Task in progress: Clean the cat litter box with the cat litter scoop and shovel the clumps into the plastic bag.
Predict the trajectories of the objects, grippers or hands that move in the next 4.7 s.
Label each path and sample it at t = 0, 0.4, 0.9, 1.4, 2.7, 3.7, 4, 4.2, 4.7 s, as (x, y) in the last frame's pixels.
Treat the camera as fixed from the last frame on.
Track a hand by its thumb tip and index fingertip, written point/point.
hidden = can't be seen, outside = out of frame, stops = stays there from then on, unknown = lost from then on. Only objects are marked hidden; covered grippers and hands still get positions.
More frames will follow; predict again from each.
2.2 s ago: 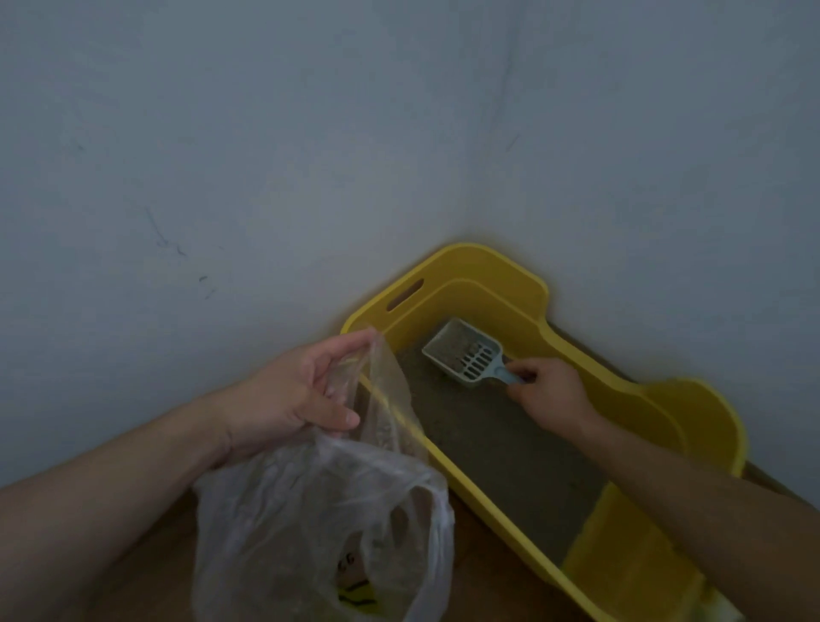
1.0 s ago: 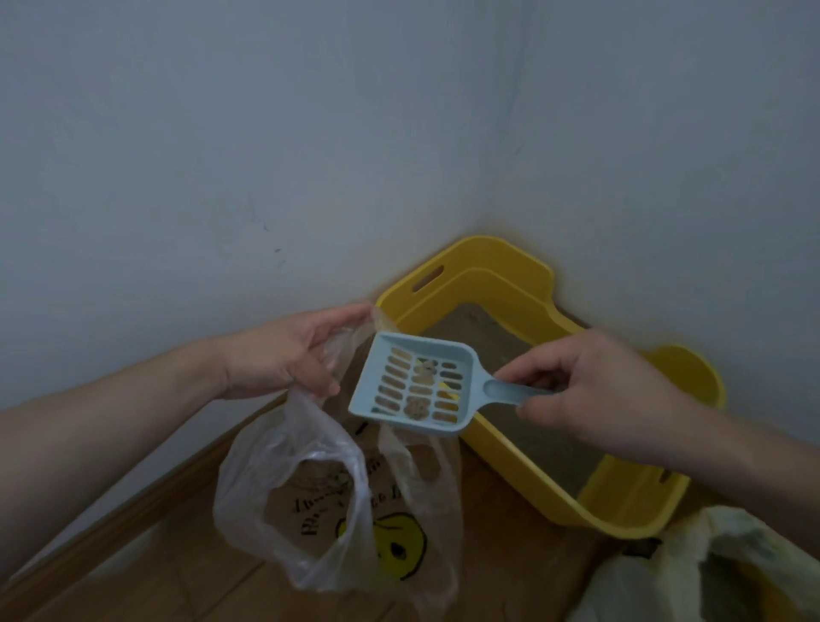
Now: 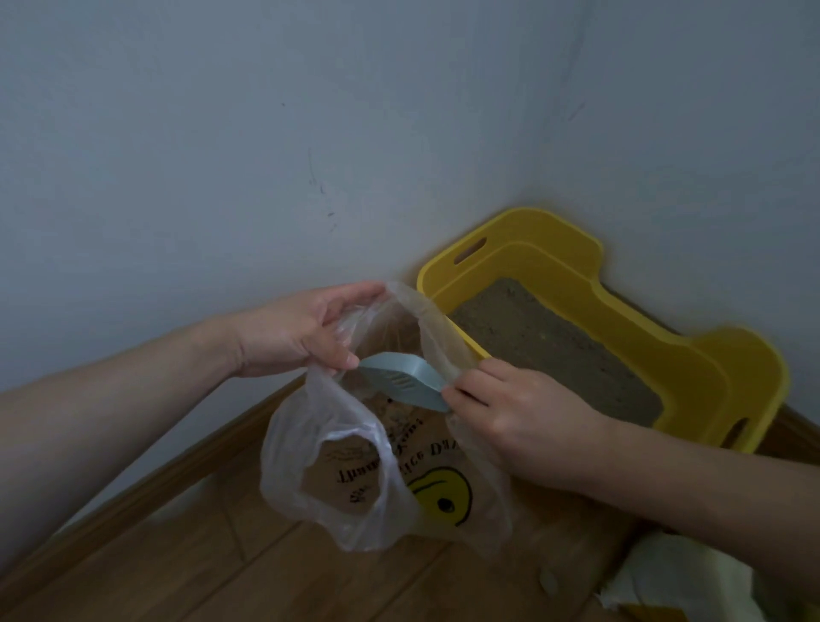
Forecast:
light blue slotted litter scoop: (415, 382) (429, 388) (500, 322) (566, 327) (506, 334) (589, 347) (605, 359) (588, 343) (535, 306)
clear plastic bag with yellow smiley face: (382, 436) (390, 437) (399, 431) (416, 429) (402, 407) (416, 408) (415, 406) (413, 407) (412, 386)
left hand: (351, 376)/(387, 298) (356, 371)/(391, 296) (366, 367)/(402, 293) (411, 365)/(447, 288) (409, 355)/(436, 289) (427, 355)/(456, 290) (426, 355)/(456, 290) (423, 353)/(451, 288) (422, 352)/(447, 289)
right hand: (467, 415)/(451, 396) (485, 412)/(464, 385) (569, 348)/(548, 320) (611, 343)/(598, 328) (534, 344)/(529, 347) (632, 364)/(620, 359) (649, 371)/(645, 380) (621, 349)/(622, 358) (564, 317)/(561, 324)

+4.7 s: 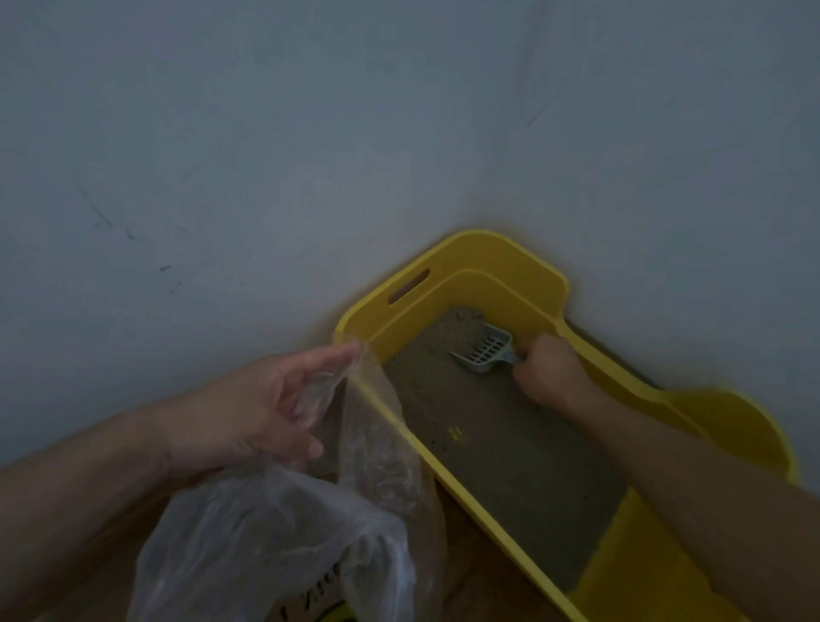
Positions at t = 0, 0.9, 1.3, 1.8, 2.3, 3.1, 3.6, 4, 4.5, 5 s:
light blue slotted litter scoop: (491, 349) (483, 348) (484, 345) (491, 343) (484, 339) (472, 406) (324, 596) outside (290, 585) (341, 569)
clear plastic bag with yellow smiley face: (305, 526) (308, 517) (308, 525) (309, 530) (310, 547) outside outside outside outside outside
left hand: (324, 466)/(367, 359) (335, 454)/(376, 357) (336, 458)/(378, 356) (337, 460)/(380, 361) (334, 463)/(384, 357) (244, 578)/(323, 417) (202, 584)/(288, 424) (177, 608)/(267, 453) (173, 620)/(281, 431) (188, 584)/(286, 415)
right hand: (525, 363)/(521, 373) (514, 368)/(511, 357) (524, 369)/(521, 360) (527, 365)/(517, 353) (521, 364)/(515, 345) (544, 447)/(524, 418) (433, 621)/(396, 575) outside outside outside/(446, 542)

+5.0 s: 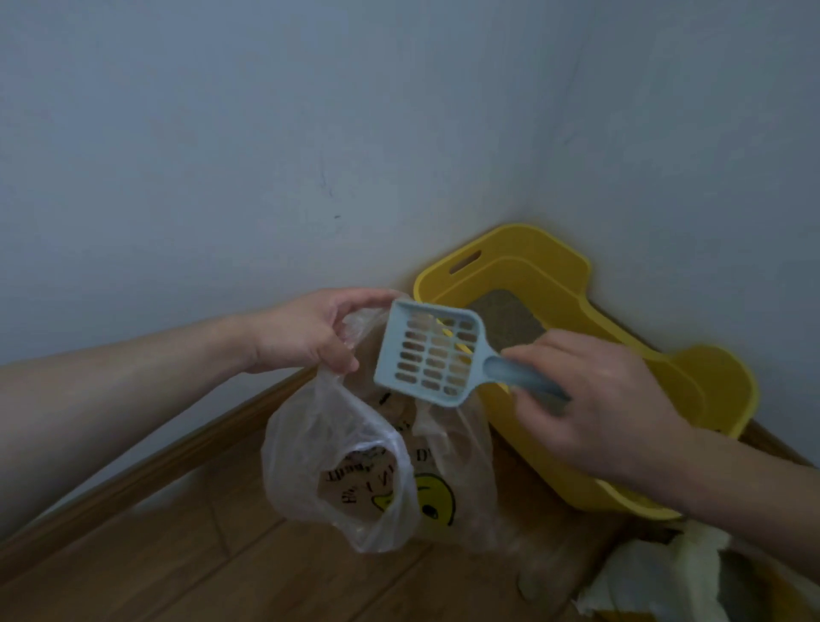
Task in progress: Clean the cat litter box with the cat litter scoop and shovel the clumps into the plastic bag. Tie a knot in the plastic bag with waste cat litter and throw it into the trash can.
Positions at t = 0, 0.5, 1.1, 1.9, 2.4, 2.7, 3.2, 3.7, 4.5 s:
light blue slotted litter scoop: (451, 358) (512, 305) (484, 325) (484, 340) stops
clear plastic bag with yellow smiley face: (381, 446) (404, 426) (405, 410) (402, 417) (374, 450) (384, 440) (379, 481) (377, 458) (387, 421)
left hand: (357, 378)/(407, 301) (399, 358)/(440, 299) (410, 349)/(448, 295) (403, 358)/(446, 300) (371, 387)/(423, 320) (366, 376)/(415, 314) (353, 566)/(430, 463) (292, 592)/(308, 555) (407, 297)/(430, 277)
right hand: (522, 384)/(506, 355) (538, 334)/(541, 328) (496, 344)/(506, 343) (495, 318)/(503, 308) (422, 482)/(400, 413) (460, 429)/(461, 431) (465, 376)/(470, 380) (481, 354)/(478, 360) (421, 285)/(417, 286)

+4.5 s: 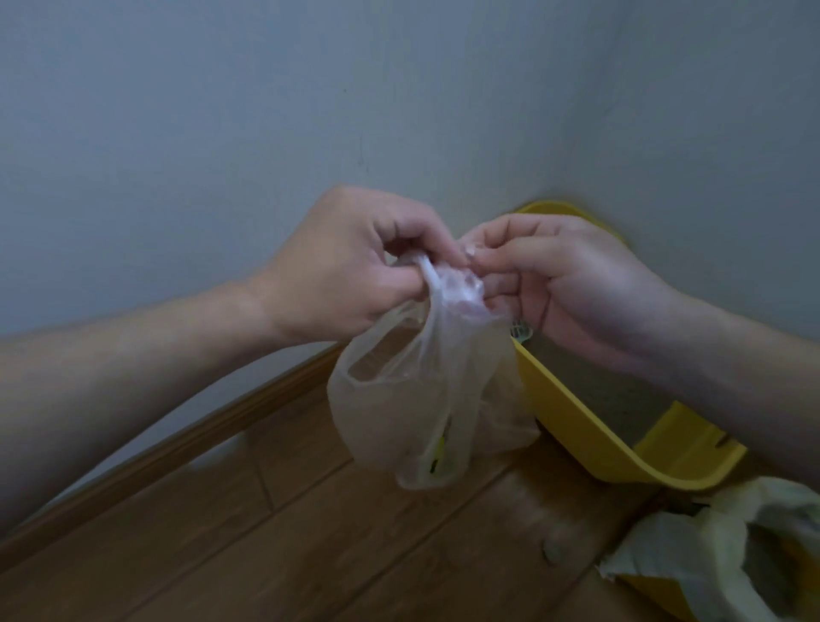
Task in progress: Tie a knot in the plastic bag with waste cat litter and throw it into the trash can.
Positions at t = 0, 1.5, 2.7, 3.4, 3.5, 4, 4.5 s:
clear plastic bag with yellow smiley face: (429, 382) (434, 388) (432, 367) (404, 354) (402, 340) (395, 283) (407, 331)
left hand: (448, 269)/(471, 249) (478, 324)/(466, 306) (395, 272)/(425, 274) (414, 280)/(458, 242) (429, 246)/(466, 229) (376, 199)/(367, 208) (295, 283)/(289, 303)
right hand: (462, 257)/(458, 258) (434, 242)/(421, 284) (442, 279)/(432, 255) (412, 246)/(417, 246) (429, 229)/(428, 244) (484, 171)/(463, 212) (561, 243)/(550, 281)

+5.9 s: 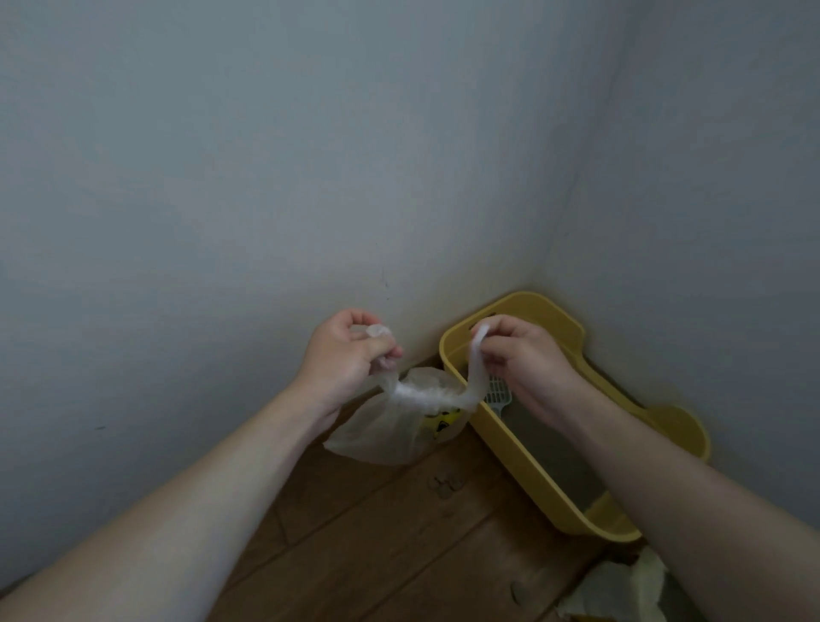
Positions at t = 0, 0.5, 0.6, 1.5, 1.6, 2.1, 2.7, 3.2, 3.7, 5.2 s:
clear plastic bag with yellow smiley face: (407, 417) (452, 447) (457, 443) (429, 424) (435, 421) (439, 425) (429, 444) (424, 422) (432, 387) hidden
left hand: (391, 343)/(383, 330) (458, 376)/(435, 338) (448, 380)/(433, 340) (433, 352)/(410, 330) (429, 344)/(409, 316) (427, 343)/(453, 332) (448, 388)/(445, 325) (446, 367)/(419, 318) (444, 431)/(413, 353) unknown
right hand: (479, 346)/(467, 345) (440, 352)/(457, 354) (446, 349)/(465, 352) (440, 331)/(430, 356) (445, 322)/(428, 339) (446, 331)/(427, 360) (414, 353)/(440, 384) (430, 336)/(451, 367) (428, 291)/(458, 323) unknown

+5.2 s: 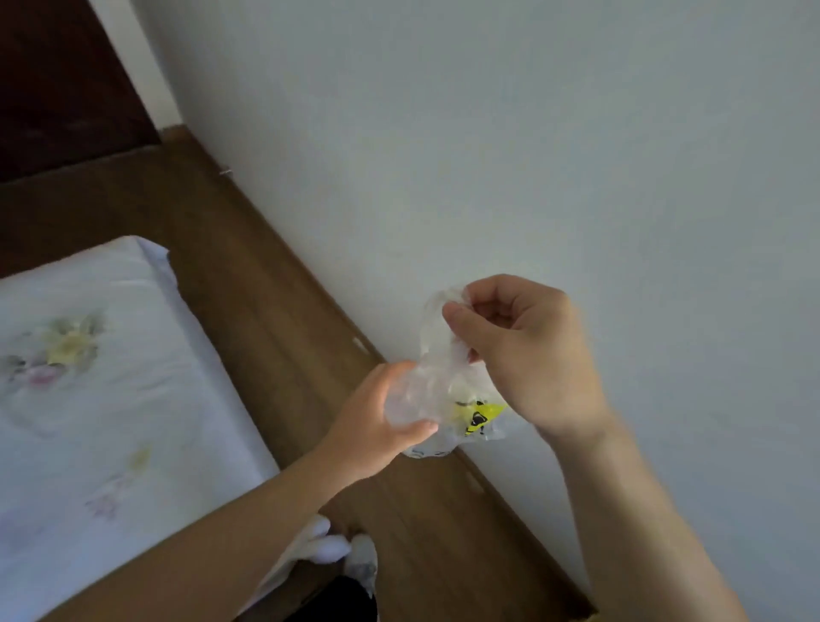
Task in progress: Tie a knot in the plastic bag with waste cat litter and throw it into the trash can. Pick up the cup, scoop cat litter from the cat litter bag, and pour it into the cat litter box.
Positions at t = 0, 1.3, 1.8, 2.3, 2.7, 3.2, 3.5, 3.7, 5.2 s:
clear plastic bag with yellow smiley face: (446, 398) (78, 108) outside outside outside outside outside outside outside
left hand: (438, 420)/(424, 375) (77, 116)/(39, 104) outside outside outside outside outside outside outside
right hand: (448, 308)/(452, 319) outside outside outside outside outside outside outside outside

